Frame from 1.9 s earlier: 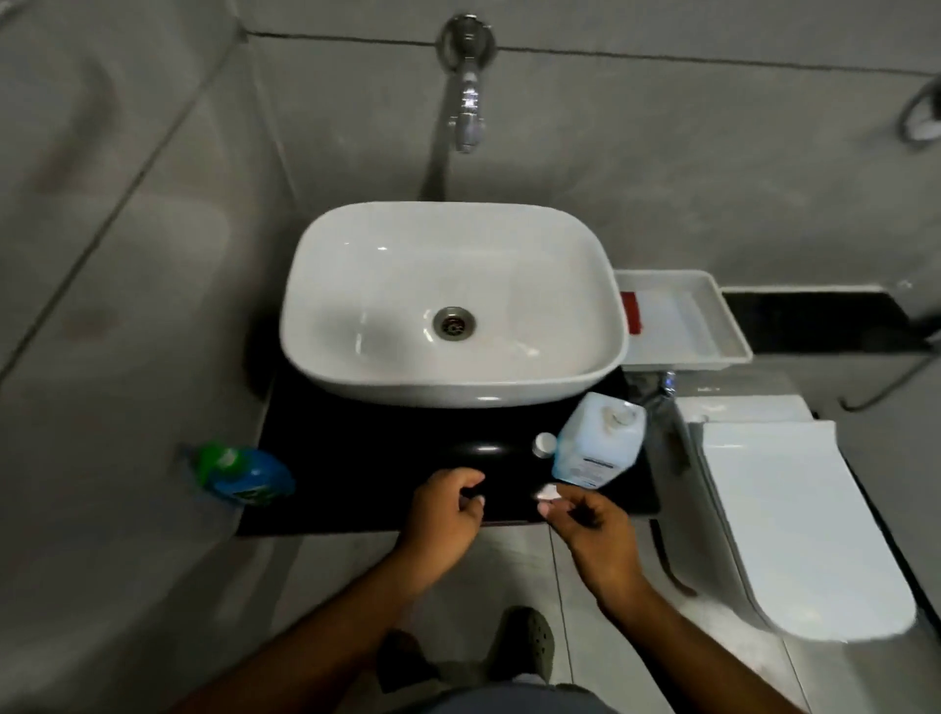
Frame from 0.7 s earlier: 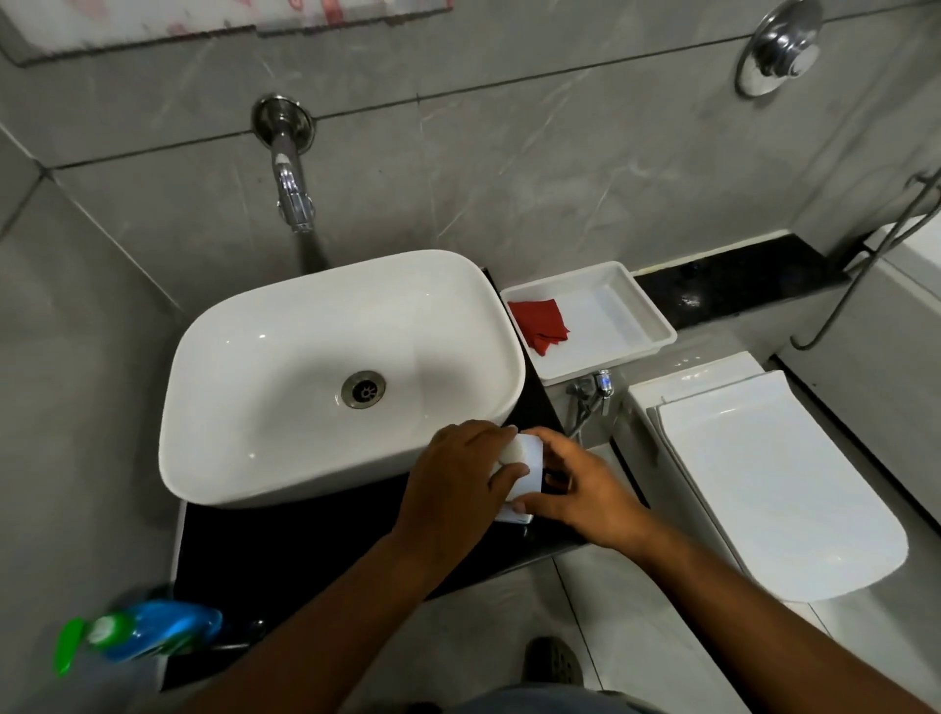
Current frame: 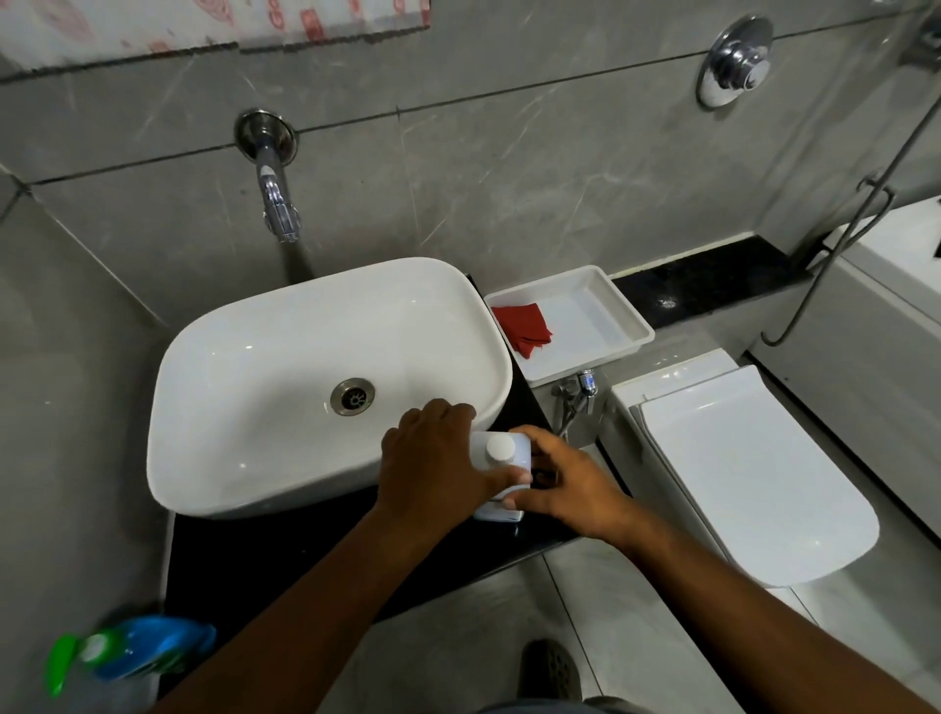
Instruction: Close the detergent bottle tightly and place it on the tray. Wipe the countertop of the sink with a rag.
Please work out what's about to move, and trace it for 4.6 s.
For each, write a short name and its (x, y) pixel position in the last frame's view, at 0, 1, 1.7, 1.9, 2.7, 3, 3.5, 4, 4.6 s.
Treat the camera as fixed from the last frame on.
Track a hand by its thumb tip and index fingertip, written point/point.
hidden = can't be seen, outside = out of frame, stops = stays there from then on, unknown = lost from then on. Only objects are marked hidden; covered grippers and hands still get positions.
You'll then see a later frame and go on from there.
translucent detergent bottle with blue liquid: (501, 477) (499, 479) (495, 487) (491, 478) (639, 368) (625, 300) (595, 273) stops
white bottle cap: (500, 446) hidden hidden hidden (678, 335) (651, 268) (608, 244) (597, 239) (597, 239)
left hand: (526, 470)/(468, 420) (533, 461)/(476, 426) (510, 457)/(496, 436) (510, 454)/(492, 426) (592, 442)/(580, 383) (594, 368)/(556, 320) (590, 366)/(540, 322) stops
right hand: (505, 500)/(504, 436) (498, 500)/(498, 438) (505, 505)/(497, 430) (464, 509)/(501, 410) (631, 364)/(670, 331) (617, 296)/(644, 269) (585, 270)/(606, 246) (563, 293)/(600, 272) (510, 344)/(505, 309)

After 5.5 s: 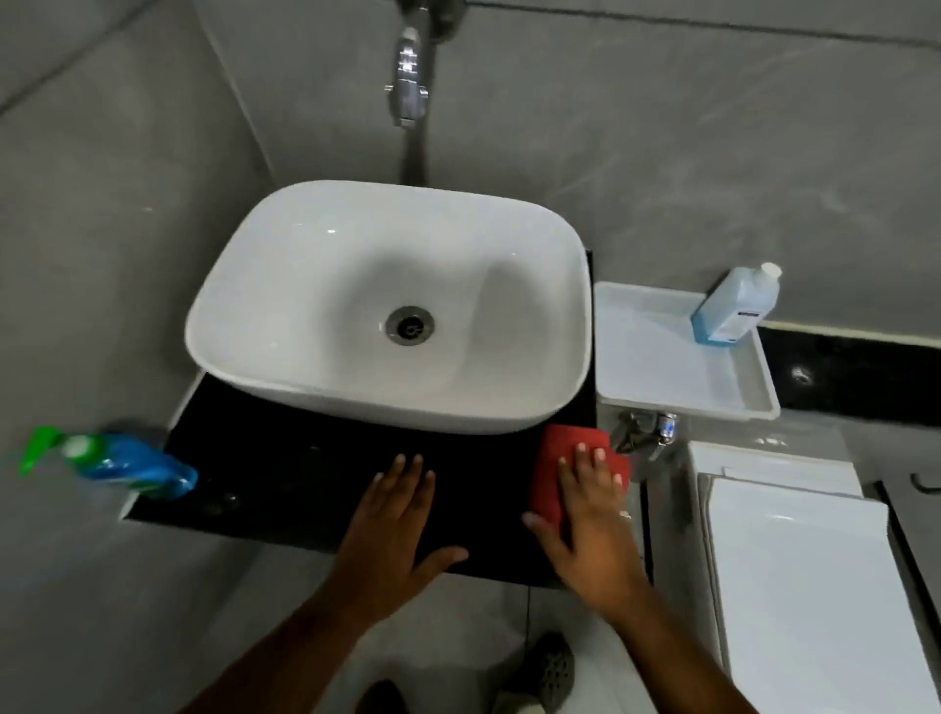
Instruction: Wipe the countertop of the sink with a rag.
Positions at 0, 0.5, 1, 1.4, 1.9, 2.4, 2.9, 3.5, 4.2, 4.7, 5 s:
red rag: (573, 464) (488, 473) (556, 517) (447, 476) (552, 493) (431, 522) (463, 476) (518, 495) (361, 486) (373, 473) (310, 490)
left hand: (463, 546)/(426, 484) (325, 499)/(293, 461) (325, 502)/(294, 458) (316, 498)/(290, 452) (318, 497)/(293, 455) (314, 498)/(292, 456) (314, 499)/(292, 453) (311, 498)/(293, 454) (382, 523)/(369, 464) (410, 474)/(381, 436) (318, 515)/(320, 465)
right hand: (532, 509)/(563, 459) (431, 492)/(467, 443) (531, 554)/(558, 503) (391, 490)/(433, 450) (526, 525)/(556, 478) (409, 579)/(412, 513) (414, 492)/(457, 450) (461, 488)/(515, 469) (493, 516)/(526, 475) (477, 522)/(514, 477) (472, 528)/(512, 477)

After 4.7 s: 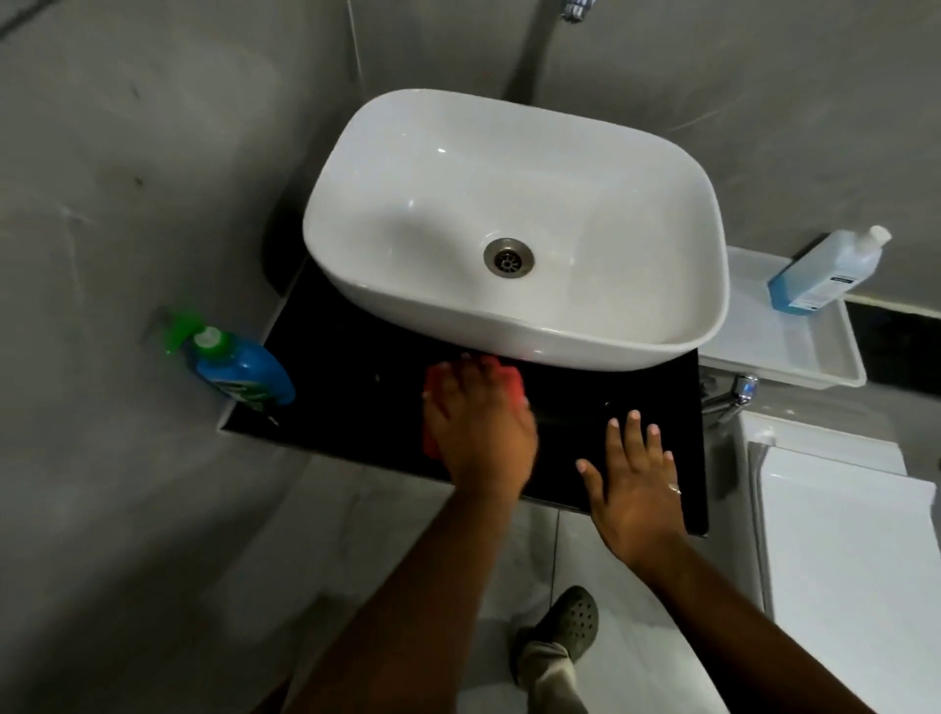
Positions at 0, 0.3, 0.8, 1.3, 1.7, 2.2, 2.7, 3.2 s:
red rag: (473, 405) (410, 416) (501, 421) (521, 422) (662, 450) (778, 407) (748, 259) (716, 283)
left hand: (517, 407)/(483, 368) (423, 441)/(419, 392) (555, 426)/(515, 388) (441, 429)/(408, 404) (540, 461)/(519, 419) (706, 439)/(698, 392) (735, 346)/(703, 299) (724, 346)/(702, 296)
right hand: (586, 459)/(617, 420) (591, 462)/(616, 418) (605, 452)/(625, 417) (480, 459)/(500, 413) (620, 479)/(669, 426) (811, 400)/(804, 400) (738, 269)/(743, 248) (739, 263)/(744, 248)

